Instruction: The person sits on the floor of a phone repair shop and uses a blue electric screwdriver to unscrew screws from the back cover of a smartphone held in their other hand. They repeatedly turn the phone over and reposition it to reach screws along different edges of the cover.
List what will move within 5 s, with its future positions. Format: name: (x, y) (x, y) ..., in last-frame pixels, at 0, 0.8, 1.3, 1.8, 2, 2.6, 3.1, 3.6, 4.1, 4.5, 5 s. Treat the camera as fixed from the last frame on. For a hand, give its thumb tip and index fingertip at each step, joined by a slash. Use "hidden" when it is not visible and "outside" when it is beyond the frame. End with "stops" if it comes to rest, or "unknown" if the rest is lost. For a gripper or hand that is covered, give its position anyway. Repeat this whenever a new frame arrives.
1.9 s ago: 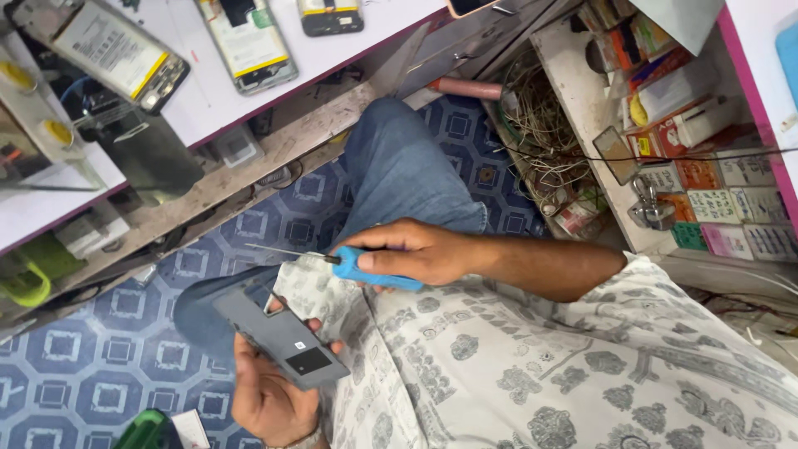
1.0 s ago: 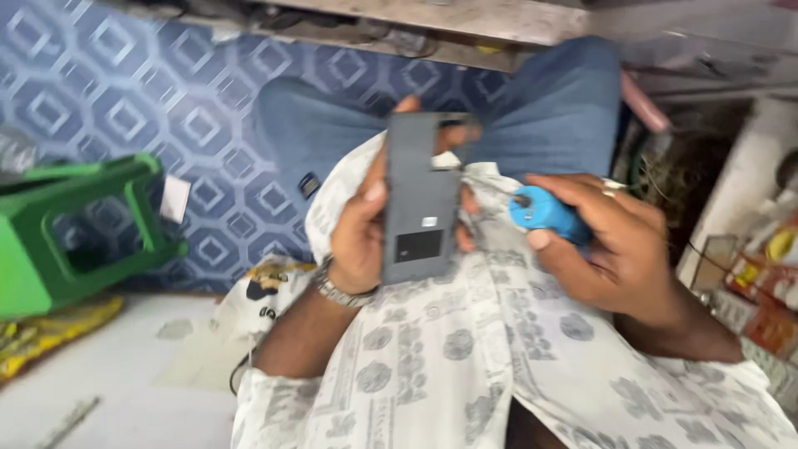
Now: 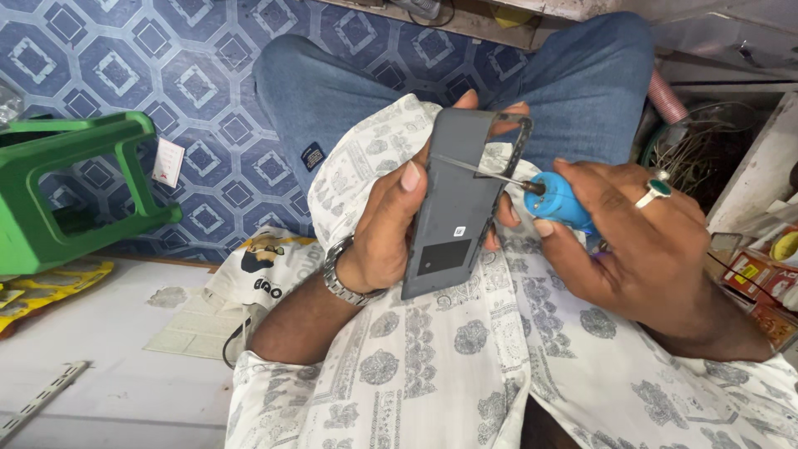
grey phone back cover: (459, 202) (458, 202) (459, 204) (458, 204) (459, 206) (459, 204) (458, 202) (458, 203) (459, 204) (450, 192) (432, 167)
blue electric screwdriver: (554, 200) (551, 207) (552, 206) (550, 212) (551, 208) (549, 209) (548, 211) (548, 210) (551, 203) (538, 218) (510, 224)
left hand: (409, 163)/(464, 101) (405, 158)/(465, 98) (404, 161)/(465, 101) (404, 160)/(464, 101) (404, 162)/(466, 106) (404, 160)/(468, 103) (401, 158)/(466, 101) (403, 162)/(464, 104) (404, 163)/(471, 94) (390, 157)/(453, 87) (340, 153)/(430, 77)
right hand: (543, 217)/(566, 161) (543, 224)/(563, 169) (547, 223)/(567, 168) (545, 230)/(560, 175) (545, 231)/(565, 173) (545, 230)/(561, 175) (543, 228)/(562, 172) (542, 229)/(561, 173) (544, 223)/(567, 168) (534, 238)/(549, 181) (504, 240)/(516, 190)

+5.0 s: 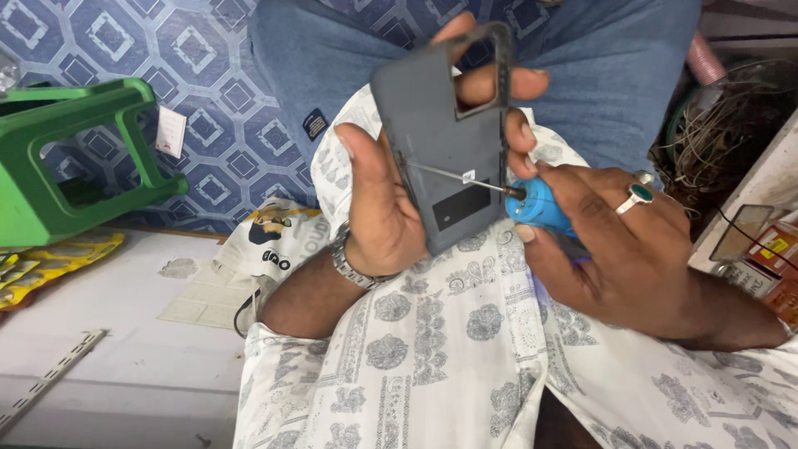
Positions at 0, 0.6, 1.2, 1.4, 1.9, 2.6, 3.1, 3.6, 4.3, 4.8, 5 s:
grey phone back cover: (449, 142) (421, 126) (427, 132) (426, 131) (424, 133) (428, 135) (424, 137) (427, 139) (415, 134) (365, 114) (361, 112)
blue electric screwdriver: (535, 206) (511, 220) (515, 210) (515, 213) (513, 215) (512, 213) (513, 214) (513, 211) (510, 217) (500, 225) (500, 224)
left hand: (344, 127)/(447, 34) (311, 139)/(393, 1) (321, 141)/(420, 15) (321, 140)/(417, 11) (319, 141)/(415, 12) (328, 143)/(427, 33) (323, 143)/(426, 30) (329, 145)/(418, 16) (311, 139)/(409, 13) (244, 137)/(356, 14) (242, 146)/(337, 9)
right hand: (527, 222)/(544, 167) (504, 237)/(518, 178) (510, 230)/(523, 173) (509, 232)/(523, 176) (507, 236)/(520, 179) (506, 231)/(521, 177) (505, 231)/(521, 176) (505, 228)/(521, 174) (505, 235)/(519, 179) (496, 247)/(508, 189) (495, 247)/(506, 188)

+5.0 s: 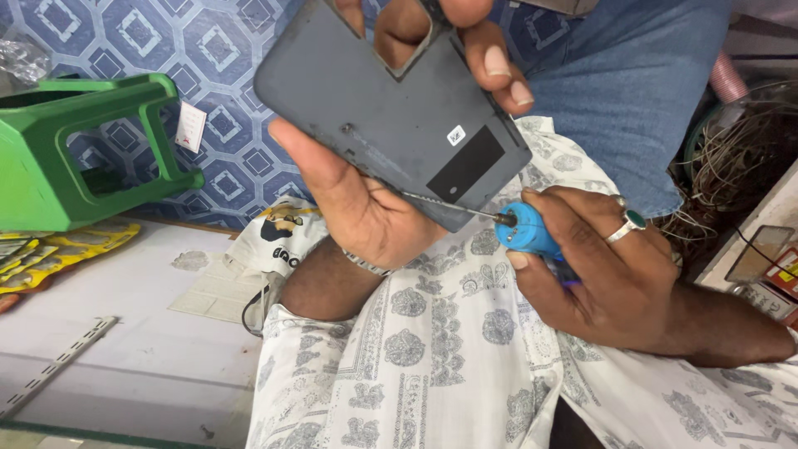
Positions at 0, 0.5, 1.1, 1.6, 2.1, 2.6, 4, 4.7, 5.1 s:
grey phone back cover: (393, 104) (402, 112) (412, 115) (419, 117) (420, 120) (431, 126) (504, 151) (496, 167) (519, 157)
blue electric screwdriver: (525, 229) (525, 231) (525, 229) (525, 227) (524, 225) (525, 225) (543, 174) (524, 190) (546, 183)
left hand: (268, 134)/outside (277, 142)/outside (286, 144)/outside (294, 139)/outside (300, 135)/(419, 9) (315, 134)/(464, 89) (471, 114)/(471, 38) (443, 127)/(442, 127) (309, 82)/(303, 75)
right hand: (518, 253)/(534, 192) (519, 251)/(533, 193) (517, 249)/(533, 192) (519, 248)/(535, 190) (518, 247)/(533, 190) (517, 245)/(533, 187) (561, 189)/(529, 149) (521, 220)/(509, 178) (542, 206)/(523, 171)

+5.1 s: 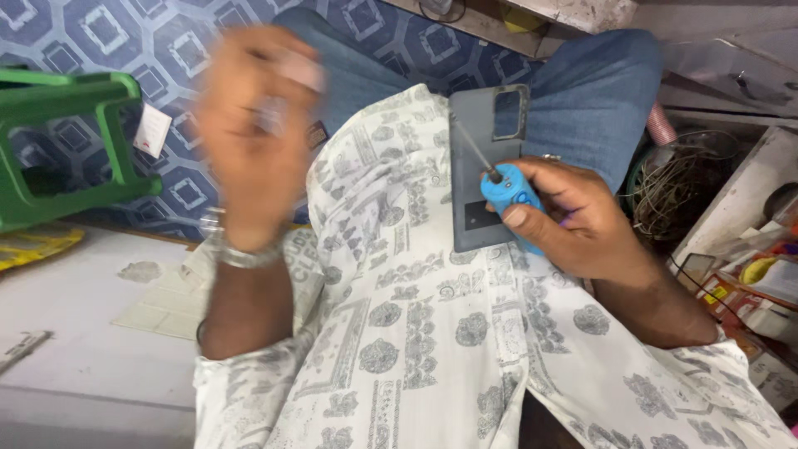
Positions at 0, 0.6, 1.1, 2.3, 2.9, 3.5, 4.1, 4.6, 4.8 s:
grey phone back cover: (486, 168) (494, 170) (510, 169) (562, 164) (470, 141) (512, 135) (473, 167) (499, 171) (508, 175)
blue electric screwdriver: (510, 193) (516, 198) (537, 211) (594, 193) (594, 199) (619, 165) (627, 161) (603, 150) (635, 123)
left hand: (291, 79)/(286, 71) (196, 20)/(214, 30) (446, 209)/(406, 198) (324, 101)/(275, 120) (428, 137)/(432, 112) (434, 193)/(425, 114) (449, 140)/(449, 125) (485, 139)/(488, 133) (490, 143)/(494, 138)
right hand: (506, 214)/(490, 182) (510, 221)/(495, 187) (539, 249)/(513, 199) (590, 228)/(567, 190) (619, 217)/(561, 175) (652, 178)/(603, 145) (589, 155)/(600, 133) (548, 148)/(567, 138) (570, 126)/(590, 107)

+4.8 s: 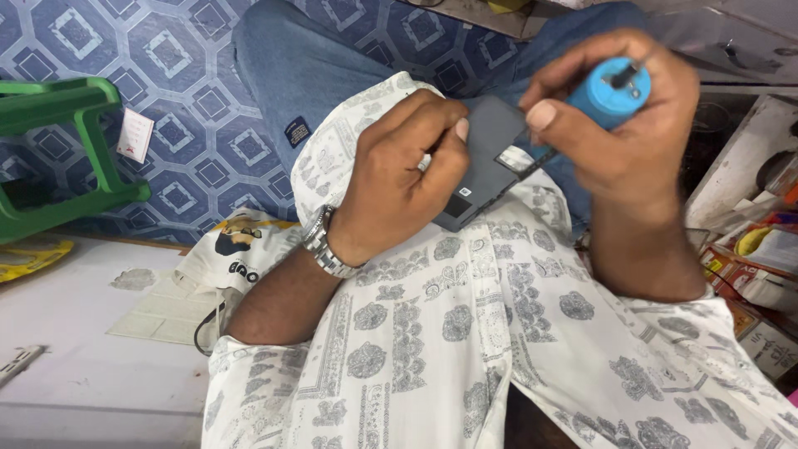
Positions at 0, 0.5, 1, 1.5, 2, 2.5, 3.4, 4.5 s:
grey phone back cover: (483, 162) (484, 168) (475, 189) (473, 191) (474, 193) stops
blue electric screwdriver: (607, 100) (607, 93) (575, 123) (571, 128) (572, 127) (576, 129) (595, 115) (592, 123)
left hand: (462, 130)/(466, 124) (397, 79)/(390, 87) (477, 158)/(480, 166) (441, 175)/(483, 158) (448, 169)/(484, 158) (441, 179)/(485, 158) (415, 150)/(424, 143) (434, 184)/(466, 164)
right hand: (541, 107)/(561, 86) (539, 102)/(572, 79) (514, 133)/(539, 122) (510, 136)/(536, 121) (509, 136)/(536, 118) (512, 139)/(537, 120) (528, 130)/(557, 111) (523, 134)/(552, 112)

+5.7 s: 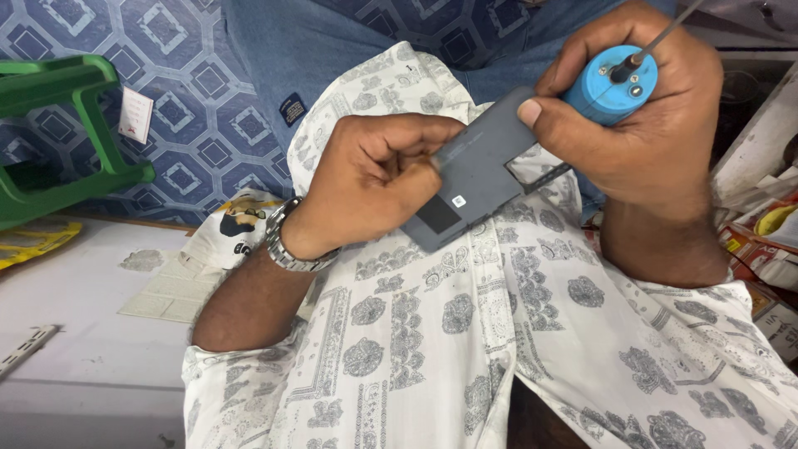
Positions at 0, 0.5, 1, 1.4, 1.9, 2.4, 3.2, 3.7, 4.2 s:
grey phone back cover: (484, 170) (484, 171) (509, 157) (513, 149) (538, 142) (486, 158) (476, 166) (476, 168) (478, 172)
blue electric screwdriver: (612, 86) (615, 87) (664, 65) (678, 62) (720, 38) (625, 74) (601, 96) stops
left hand: (428, 169)/(467, 141) (431, 171)/(472, 144) (425, 182)/(449, 163) (419, 181)/(455, 152) (395, 141)/(394, 149) (462, 128)/(477, 132) (456, 136)/(483, 122) (442, 153)/(488, 123) (434, 159)/(486, 121)
right hand: (538, 100)/(569, 85) (539, 101)/(572, 84) (581, 93)/(617, 76) (592, 89)/(632, 75) (618, 65)/(664, 52) (544, 86)/(581, 70) (526, 106)/(556, 90) (528, 106)/(559, 83) (526, 104)/(560, 82)

